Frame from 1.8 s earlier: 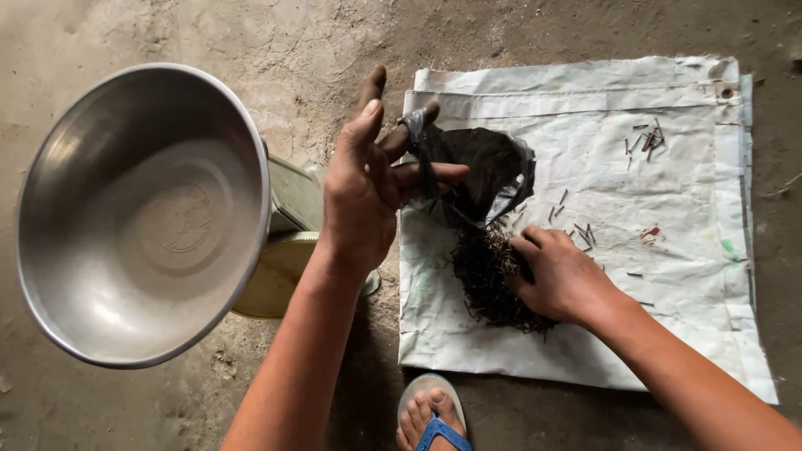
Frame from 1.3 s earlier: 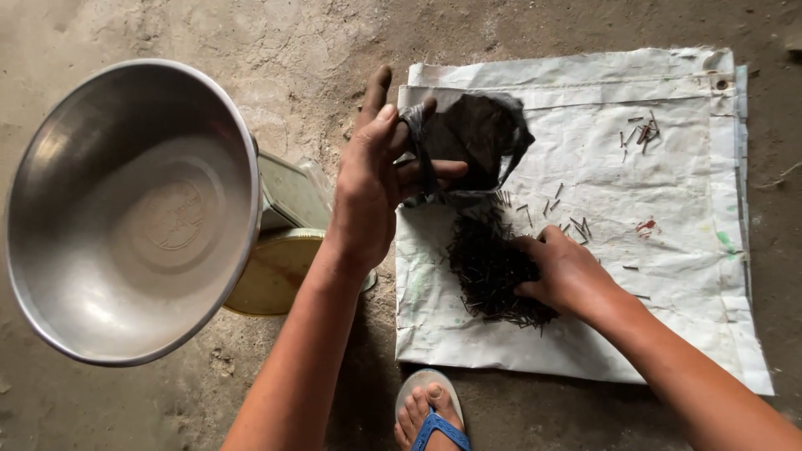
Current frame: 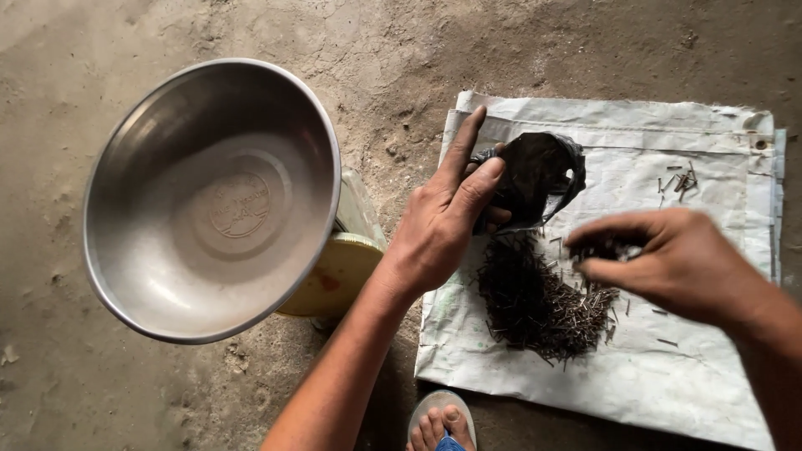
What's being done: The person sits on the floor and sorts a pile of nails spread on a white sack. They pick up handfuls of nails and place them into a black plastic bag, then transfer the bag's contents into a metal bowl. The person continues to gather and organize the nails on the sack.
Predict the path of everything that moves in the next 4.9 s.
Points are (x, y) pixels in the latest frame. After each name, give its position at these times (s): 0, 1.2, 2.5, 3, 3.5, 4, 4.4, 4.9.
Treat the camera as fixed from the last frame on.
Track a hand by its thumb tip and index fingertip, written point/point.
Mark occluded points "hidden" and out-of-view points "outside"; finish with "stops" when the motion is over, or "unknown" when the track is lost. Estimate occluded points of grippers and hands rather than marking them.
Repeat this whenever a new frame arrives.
black plastic bag: (534, 178) (525, 185) (516, 182) (499, 178) (575, 158) (512, 115) (507, 139) (507, 139)
pile of dark nails: (541, 301) (524, 297) (534, 298) (534, 298) (534, 298) (534, 292) (531, 300) (538, 297)
handful of nails: hidden (562, 319) (581, 208) (516, 187) hidden hidden hidden hidden
left hand: (495, 167)/(484, 104) (478, 174)/(464, 111) (477, 183)/(464, 116) (458, 162)/(446, 102) (522, 66)/(538, 59) (469, 89)/(442, 47) (462, 149)/(445, 114) (526, 326)/(541, 286)
right hand: (584, 271)/(570, 247) (555, 353)/(556, 288) (559, 244)/(543, 190) (486, 203)/(480, 188) (656, 279)/(648, 254) (586, 259)/(572, 223) (544, 241)/(524, 209) (577, 328)/(574, 291)

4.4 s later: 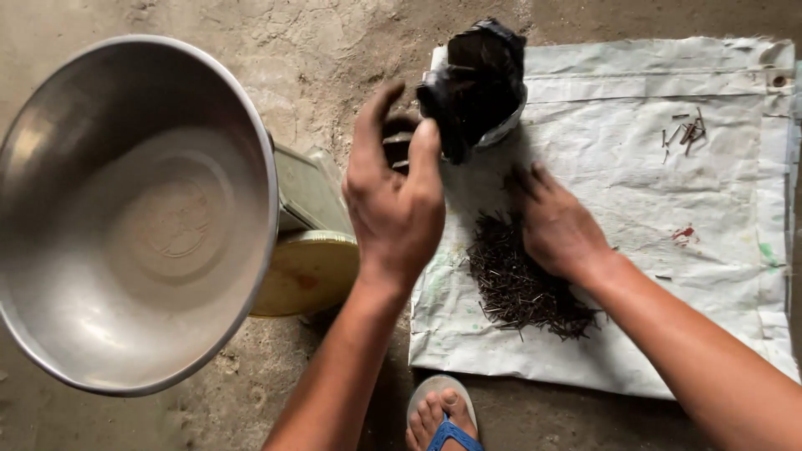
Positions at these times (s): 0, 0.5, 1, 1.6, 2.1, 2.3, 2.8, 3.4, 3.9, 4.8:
thin bent wire scrap: hidden hidden hidden hidden hidden hidden hidden (615, 274) (584, 283) (649, 302)
left hand: (422, 129)/(399, 87) (515, 308)/(529, 266) (524, 304)/(532, 273) (511, 297)/(513, 273) (508, 297)/(515, 273) (509, 297)/(515, 274) (509, 298)/(513, 272) (510, 298)/(513, 272) (506, 297)/(515, 272) (503, 302)/(513, 275)
right hand: (531, 213)/(507, 179) (569, 303)/(564, 265) (616, 310)/(646, 281) (625, 297)/(626, 287) (595, 301)/(598, 296) (624, 301)/(625, 299) (579, 304)/(589, 287) (634, 292)/(637, 287) (588, 291)/(587, 282) (656, 311)/(649, 309)

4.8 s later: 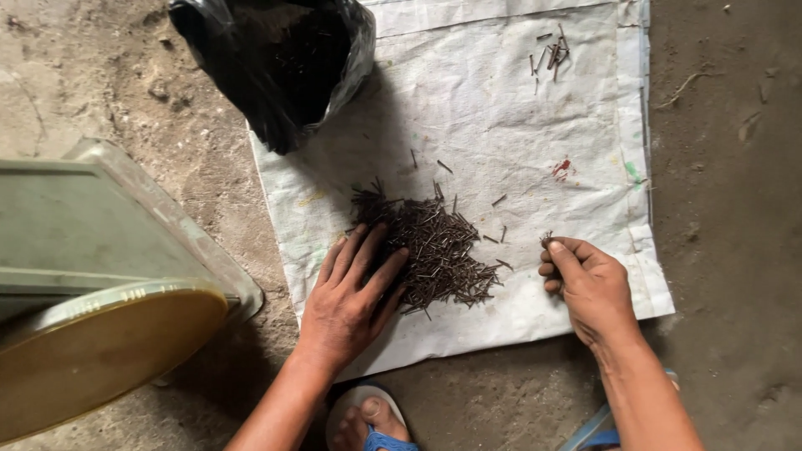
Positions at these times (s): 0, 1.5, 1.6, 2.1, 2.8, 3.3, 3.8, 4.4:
pile of dark nails: (426, 248) (421, 249) (422, 249) (424, 246) (425, 250) (427, 249) (443, 248) (439, 249)
right hand: (554, 246)/(548, 245) (484, 270)/(479, 241) (496, 268)/(495, 239) (504, 271)/(493, 236) (504, 303)/(495, 276) (519, 302)/(514, 277) (524, 285)/(515, 267) (511, 282)/(498, 243)

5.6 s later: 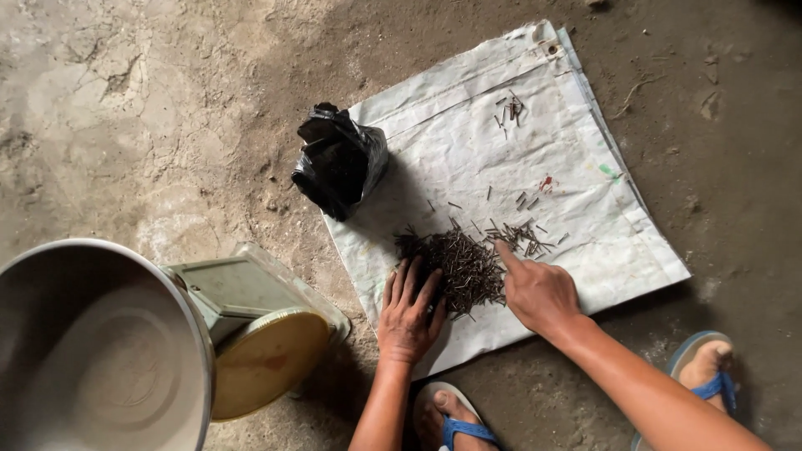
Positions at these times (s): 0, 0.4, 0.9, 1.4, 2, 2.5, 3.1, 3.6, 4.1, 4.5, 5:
thin bent wire scrap: hidden hidden hidden hidden hidden hidden hidden (532, 203) (541, 190) (558, 194) (554, 195)
left hand: (445, 298)/(441, 271) (445, 298)/(440, 271) (445, 297)/(439, 271) (443, 297)/(438, 270) (442, 296)/(436, 270) (442, 295)/(435, 271) (467, 303)/(463, 275) stops
right hand: (511, 277)/(492, 248) (521, 276)/(501, 256) (524, 284)/(505, 271) (526, 283)/(505, 267) (533, 275)/(514, 258) (525, 280)/(506, 265) (522, 260)/(511, 247) (539, 206)/(537, 196) (558, 208)/(546, 192) (575, 196)/(567, 195) (568, 198)/(562, 195)

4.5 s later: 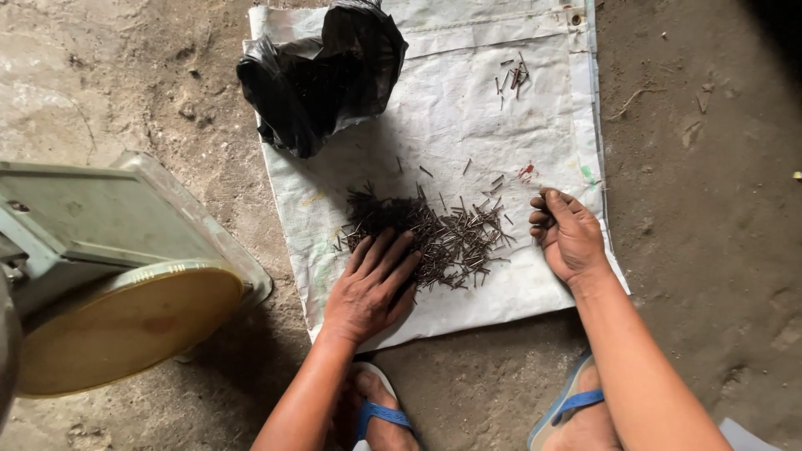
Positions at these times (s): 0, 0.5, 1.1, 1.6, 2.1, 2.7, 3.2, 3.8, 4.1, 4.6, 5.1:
pile of dark nails: (429, 238) (429, 238) (429, 238) (414, 239) (416, 232) (410, 246) stops
left hand: (416, 282)/(421, 254) (415, 283)/(421, 254) (415, 283)/(421, 254) (413, 283)/(420, 255) (410, 275)/(409, 265) (386, 279)/(386, 278) (380, 283)/(388, 286) stops
right hand: (552, 195)/(544, 191) (546, 195)/(539, 190) (545, 190)/(538, 188) (458, 233)/(460, 211) (439, 269)/(438, 251) (499, 230)/(498, 220) (455, 244)/(453, 218) (475, 227)/(474, 210) (467, 226)/(468, 208) (500, 220)/(496, 212) (506, 215)/(496, 204)

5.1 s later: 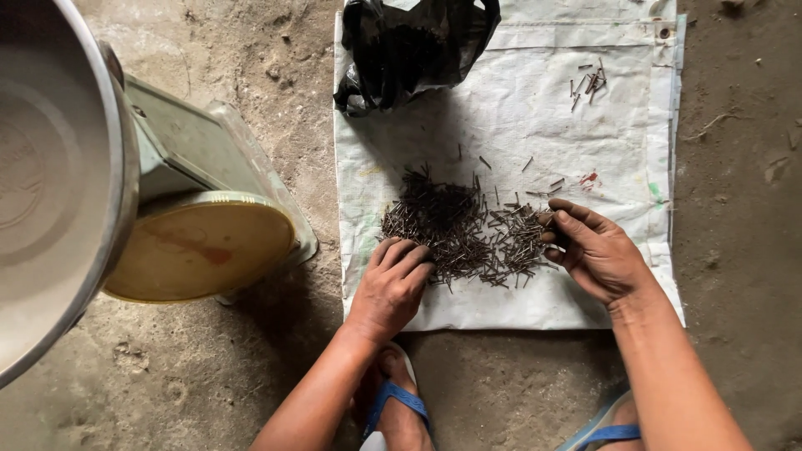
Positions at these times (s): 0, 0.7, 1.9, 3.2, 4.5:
left hand: (428, 264)/(429, 270) (429, 264)/(429, 270) (430, 255)/(423, 224) (409, 261)/(405, 219) (396, 227)/(402, 219)
right hand: (562, 216)/(553, 204) (555, 219)/(548, 209) (525, 218)/(527, 213) (534, 239)/(526, 215) (518, 240)/(510, 221)

